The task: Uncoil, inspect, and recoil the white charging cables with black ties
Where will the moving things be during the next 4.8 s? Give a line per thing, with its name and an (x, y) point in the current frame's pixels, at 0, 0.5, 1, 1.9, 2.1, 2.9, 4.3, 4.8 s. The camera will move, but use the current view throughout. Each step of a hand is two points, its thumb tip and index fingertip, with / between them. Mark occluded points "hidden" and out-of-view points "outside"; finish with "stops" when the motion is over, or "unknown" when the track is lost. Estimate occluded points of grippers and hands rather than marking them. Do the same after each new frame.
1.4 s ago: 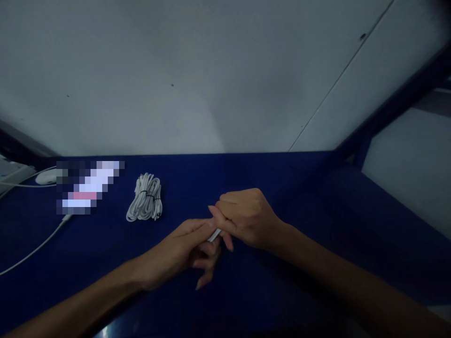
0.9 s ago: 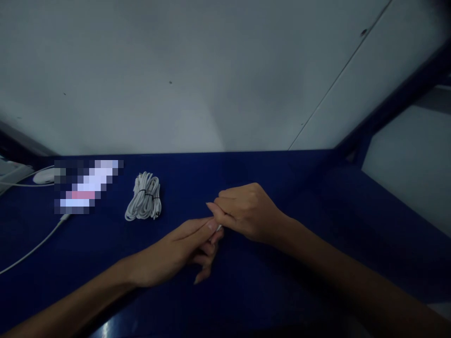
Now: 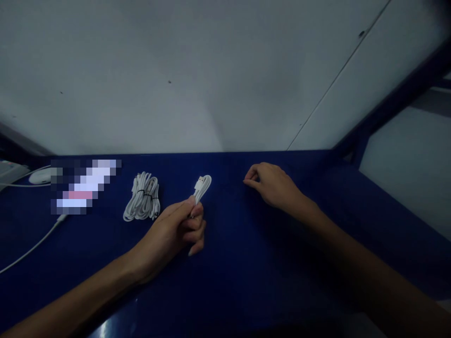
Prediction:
white coiled USB charging cable: (197, 197) (188, 192) (187, 188) (204, 205) (203, 205) (200, 211) (194, 193) (197, 195)
black twist tie: hidden hidden hidden (201, 207) (200, 208) (195, 215) (204, 201) (210, 205)
left hand: (202, 196)/(195, 220) (195, 191)/(191, 210) (192, 189)/(192, 206) (206, 199)/(200, 234) (207, 202)/(194, 234) (199, 198)/(181, 234) (201, 195)/(209, 204) (197, 204)/(202, 208)
right hand: (246, 181)/(248, 183) (225, 176)/(227, 177) (216, 195)/(212, 200) (208, 205)/(207, 209) (205, 207)/(214, 198) (200, 223)/(196, 222) (207, 204)/(196, 217) (209, 198)/(205, 209)

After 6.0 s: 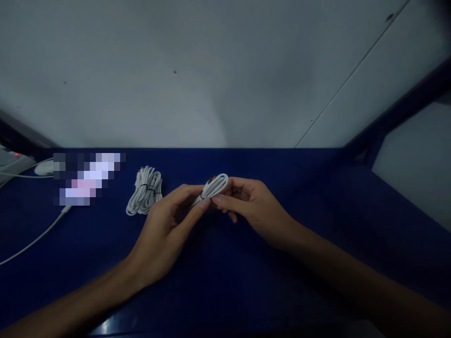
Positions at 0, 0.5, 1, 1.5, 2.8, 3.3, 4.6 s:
black twist tie: (202, 197) (209, 197) (209, 196) hidden (202, 188) (203, 191) (205, 195)
left hand: (211, 204)/(219, 190) (211, 202)/(214, 191) (209, 199)/(194, 176) (214, 212)/(225, 203) (205, 188)/(202, 198) stops
right hand: (209, 200)/(213, 201) (215, 199)/(217, 202) (215, 202)/(217, 210) (212, 210)/(218, 223) (219, 192)/(223, 198) (219, 196)/(216, 194) (218, 200)/(217, 203)

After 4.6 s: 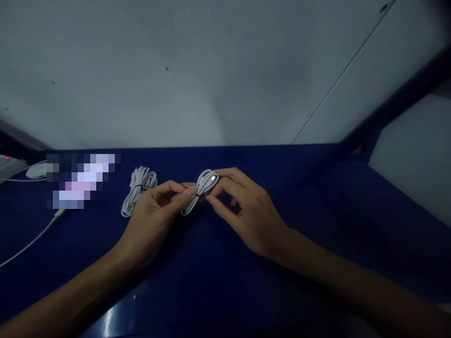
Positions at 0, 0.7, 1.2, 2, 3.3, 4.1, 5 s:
white coiled USB charging cable: (200, 191) (199, 197) (195, 194) (212, 221) (207, 220) (214, 215) (204, 211)
black twist tie: (198, 194) (197, 198) (194, 194) (210, 221) hidden hidden (203, 204)
left hand: (198, 189)/(192, 199) (201, 191)/(193, 197) (196, 190)/(185, 200) (211, 223)/(204, 231) (211, 208)/(214, 205) (215, 214)/(219, 193) (195, 210)/(210, 222)
right hand: (212, 199)/(211, 202) (211, 200)/(212, 209) (210, 198)/(207, 205) (214, 211)/(217, 211) (208, 208)/(204, 224) (214, 198)/(207, 211) (204, 193)/(211, 206)

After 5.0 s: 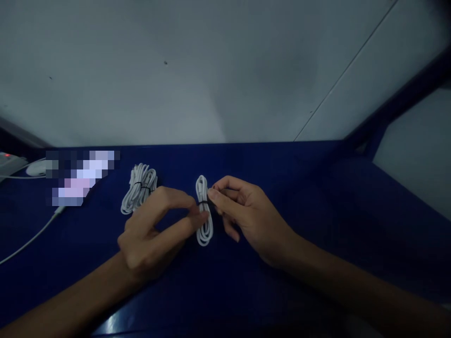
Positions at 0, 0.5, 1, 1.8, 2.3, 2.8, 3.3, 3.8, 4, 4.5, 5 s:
white coiled USB charging cable: (204, 209) (209, 202) (202, 191) (212, 214) (211, 214) (194, 185) (203, 193) (203, 197) (203, 194) (208, 191) (202, 193)
black twist tie: (203, 202) (209, 194) (207, 199) (210, 205) (208, 202) (198, 188) (203, 192) (203, 193) (204, 196) (208, 195) (202, 197)
left hand: (195, 209)/(210, 221) (206, 193)/(220, 208) (213, 210)/(211, 195) unknown
right hand: (204, 191)/(212, 205) (212, 189)/(213, 196) (207, 188)/(212, 197) (204, 199)/(215, 206) (204, 197)/(208, 202) (208, 193)/(207, 196) (213, 196)/(202, 196) (210, 196)/(205, 192) (207, 195)/(212, 200) (213, 198)/(214, 206) (203, 197)/(213, 186)

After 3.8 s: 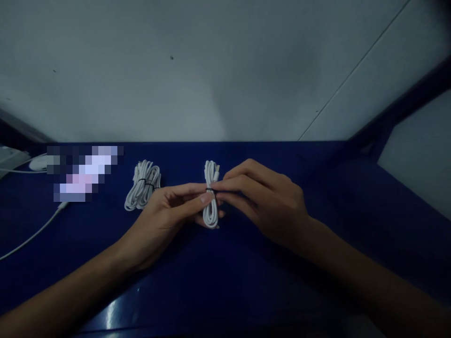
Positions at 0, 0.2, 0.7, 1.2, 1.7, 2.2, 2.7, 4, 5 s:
white coiled USB charging cable: (211, 193) (210, 190) (214, 188) (209, 189) (210, 207) (236, 175) (271, 180) (261, 179) (270, 178)
black twist tie: (211, 190) (211, 192) (213, 192) (209, 193) (211, 208) (235, 173) hidden hidden hidden
left hand: (215, 196)/(224, 187) (215, 198)/(218, 186) (217, 194)/(229, 186) (208, 187)/(225, 193) (211, 197)/(222, 199) (195, 180)/(213, 197) (200, 190)/(210, 201) stops
right hand: (218, 192)/(213, 189) (215, 191)/(220, 196) (221, 194)/(221, 203) (212, 193)/(221, 182) (212, 222)/(200, 203) (228, 172)/(233, 180) (261, 177)/(278, 182) (249, 171)/(260, 170) (263, 173)/(267, 171)

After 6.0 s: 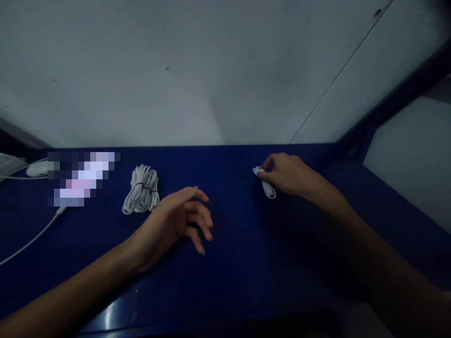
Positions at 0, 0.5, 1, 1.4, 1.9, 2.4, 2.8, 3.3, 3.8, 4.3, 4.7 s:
white coiled charging cable with black tie: (141, 188) (141, 188) (141, 188) (141, 188) (144, 182) (236, 169) (215, 177) (217, 182) (216, 180) (210, 176) (211, 178)
left hand: (198, 188)/(210, 203) (198, 188)/(209, 203) (210, 200)/(212, 212) (197, 190)/(178, 206) (159, 175)/(143, 185) (236, 168)/(233, 173) (215, 178)/(222, 183) (220, 187)/(227, 188) (215, 183)/(225, 191) (219, 184)/(222, 187) (220, 187)/(223, 191)
right hand: (258, 173)/(262, 176) (257, 174)/(261, 174) (256, 173)/(261, 173) (265, 158)/(274, 159) (273, 153)/(282, 152) (243, 171)/(244, 175) (225, 185)/(224, 182) (222, 189)/(224, 186) (220, 186)/(221, 189) (224, 177)/(223, 187) (226, 173)/(224, 184)

